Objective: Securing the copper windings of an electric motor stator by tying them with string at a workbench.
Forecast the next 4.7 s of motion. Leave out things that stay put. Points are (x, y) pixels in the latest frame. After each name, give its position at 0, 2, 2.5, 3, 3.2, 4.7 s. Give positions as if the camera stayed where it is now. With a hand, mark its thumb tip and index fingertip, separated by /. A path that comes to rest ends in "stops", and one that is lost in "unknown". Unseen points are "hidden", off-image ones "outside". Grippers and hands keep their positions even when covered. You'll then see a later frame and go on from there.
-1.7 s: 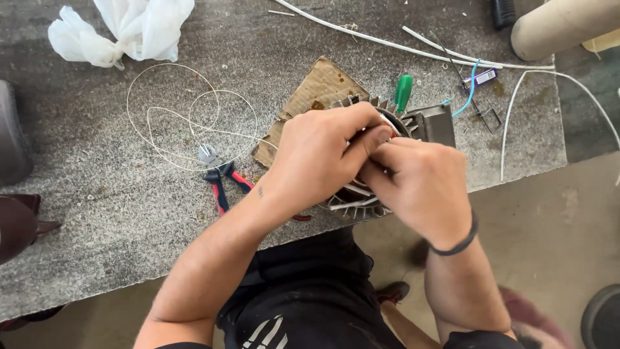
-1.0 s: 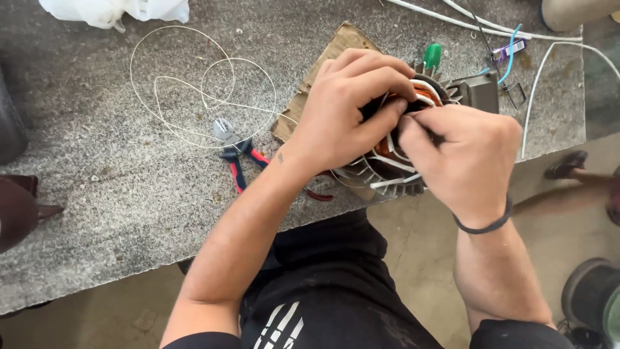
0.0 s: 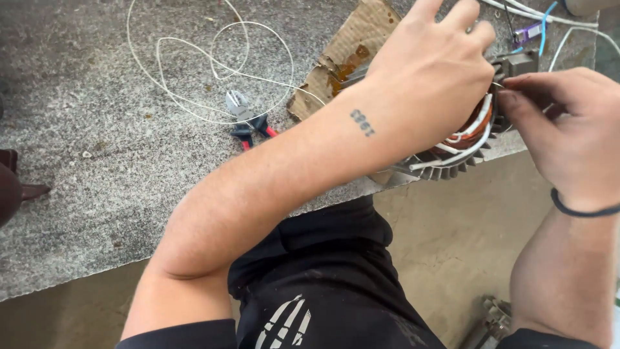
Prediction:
electric motor stator with copper windings: (460, 131) (443, 117) stops
thin white tying string: (213, 68) (299, 170) (339, 135) (341, 131) (341, 129) (328, 59)
right hand: (504, 88)/(509, 80) (359, 208)/(360, 194) outside unknown

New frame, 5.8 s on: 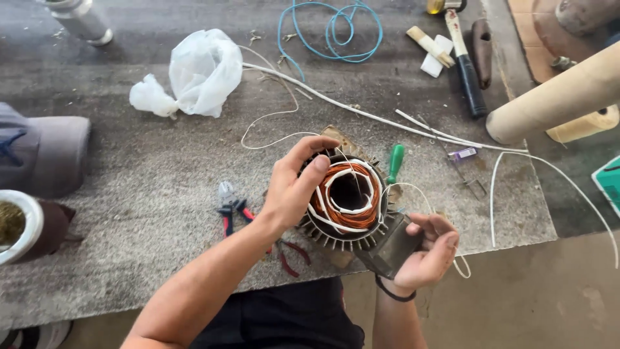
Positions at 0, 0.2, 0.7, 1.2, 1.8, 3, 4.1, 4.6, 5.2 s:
electric motor stator with copper windings: (347, 201) (349, 181) (344, 175) (344, 175) (340, 179) (331, 177) stops
thin white tying string: (281, 139) (280, 121) (275, 133) (275, 133) (275, 133) (416, 194) (375, 210) (381, 199) (374, 187)
red-handled needle-nose pliers: (289, 254) (289, 254) (271, 224) (234, 212) (213, 212) stops
stained cardboard piece: (334, 254) (334, 254) (334, 254) (334, 254) (296, 219) (290, 138) stops
left hand: (326, 158)/(338, 145) (334, 131)/(347, 126) (317, 261)/(314, 237) (257, 242)/(263, 230) (315, 251)/(324, 241) (301, 196)/(305, 165) outside (382, 186)/(393, 172) (360, 148)/(352, 155)
right hand: (456, 238)/(432, 216) (440, 228)/(421, 209) (421, 172)/(404, 165) (471, 161)/(449, 161) (383, 211)/(386, 190) (493, 263)/(452, 243) (543, 208)/(498, 196) (463, 196)/(411, 192) (409, 173)/(428, 149)

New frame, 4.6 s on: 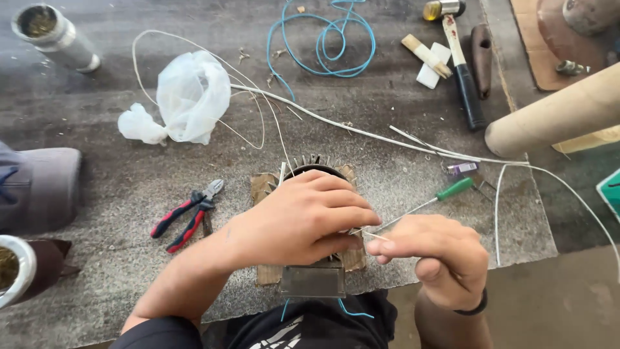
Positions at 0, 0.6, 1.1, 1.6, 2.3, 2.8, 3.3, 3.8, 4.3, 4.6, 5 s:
thin white tying string: (366, 233) (361, 216) (370, 247) (374, 221) (362, 229) (350, 223) (349, 236) (346, 240) (348, 235) (353, 240) (358, 226)
left hand: (358, 238)/(371, 221) (334, 201)/(328, 206) (342, 258)/(369, 248) (342, 231)/(385, 211) (359, 226)/(368, 215) (357, 222)/(362, 216) (358, 244)/(357, 213) (351, 239)/(352, 217) (359, 245)/(341, 222) (338, 245)/(355, 219) (364, 234)/(350, 212)
right hand: (430, 265)/(385, 248) (390, 214)/(410, 189) (379, 210)/(367, 210) (366, 228)/(366, 230) (366, 223)/(363, 220) (365, 221)/(366, 233) (357, 213)/(358, 218) (356, 219)/(358, 219) (350, 227)/(353, 220) (353, 220)/(358, 220) (358, 225)/(354, 213)

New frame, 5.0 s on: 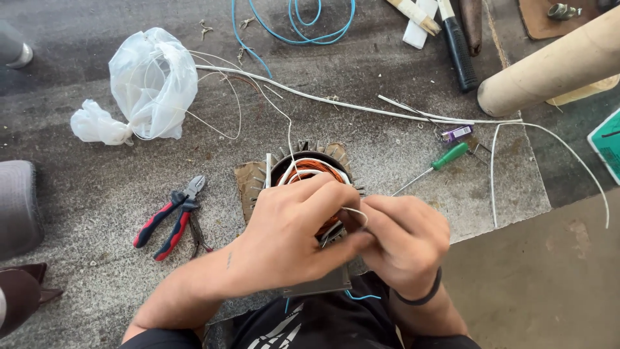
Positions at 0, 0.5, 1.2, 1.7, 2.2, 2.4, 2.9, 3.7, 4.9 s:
thin white tying string: (356, 213) (342, 195) (345, 194) (338, 190) (321, 201) (330, 204) (334, 216) (330, 199) (337, 206)
left hand: (368, 233)/(351, 210) (349, 204)/(345, 195) (343, 193)/(341, 185) (331, 191)/(324, 183) (330, 204)/(318, 194) (337, 211)/(332, 202) (337, 220)/(339, 223) (336, 200)/(333, 195) (333, 209)/(331, 206)
right hand: (361, 223)/(354, 207) (360, 216)/(363, 208) (349, 216)/(344, 210) (348, 216)/(350, 208) (332, 215)/(339, 220) (335, 207)/(352, 218) (335, 203)/(337, 199) (346, 206)/(345, 201) (366, 221)/(367, 212)

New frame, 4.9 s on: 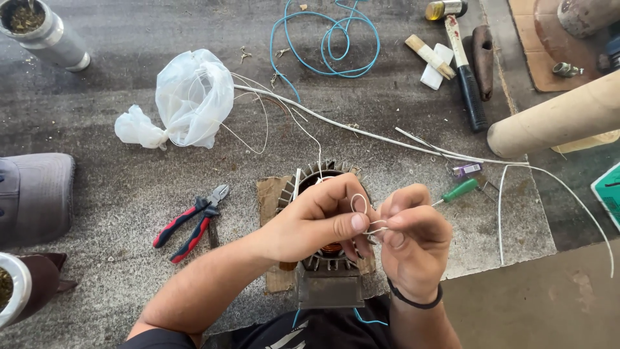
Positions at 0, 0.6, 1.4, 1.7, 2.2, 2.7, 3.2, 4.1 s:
thin white tying string: (366, 218) (365, 211) (352, 201) (352, 206) (353, 201) (356, 202) (357, 197) (344, 191)
left hand: (363, 220)/(360, 218) (356, 205)/(344, 210) (354, 209)/(352, 201) (348, 215)/(349, 204) (354, 211)/(354, 202) (352, 207)/(349, 202) (355, 198)/(353, 193) (350, 178)/(348, 172)
right hand: (393, 234)/(394, 226) (408, 225)/(419, 221) (363, 223)/(369, 221) (354, 230)/(365, 225) (356, 206)/(375, 205) (356, 211)/(363, 207) (366, 205)/(361, 204) (356, 195)/(360, 195)

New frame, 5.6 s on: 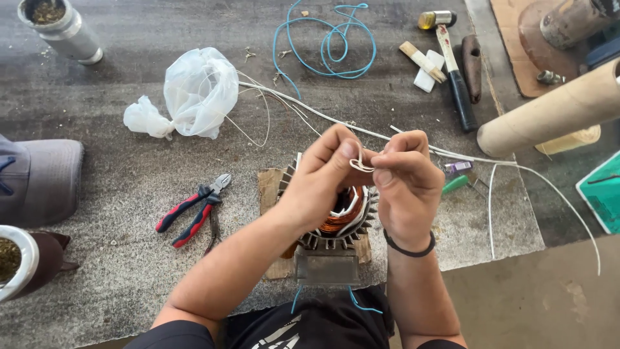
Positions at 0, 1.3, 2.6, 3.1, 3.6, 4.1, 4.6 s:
thin white tying string: (360, 165) (373, 171) (371, 167) (370, 166) (369, 165) (366, 165) (373, 173)
left hand: (351, 143)/(360, 157) (362, 184)/(386, 149) (369, 185)/(389, 133) (364, 166)/(367, 161) (358, 167)/(361, 164) (353, 166)/(355, 164) (371, 177)/(379, 163)
right hand: (381, 165)/(377, 160) (421, 142)/(420, 139) (376, 172)/(373, 166) (370, 181)/(372, 164) (368, 174)/(375, 156) stops

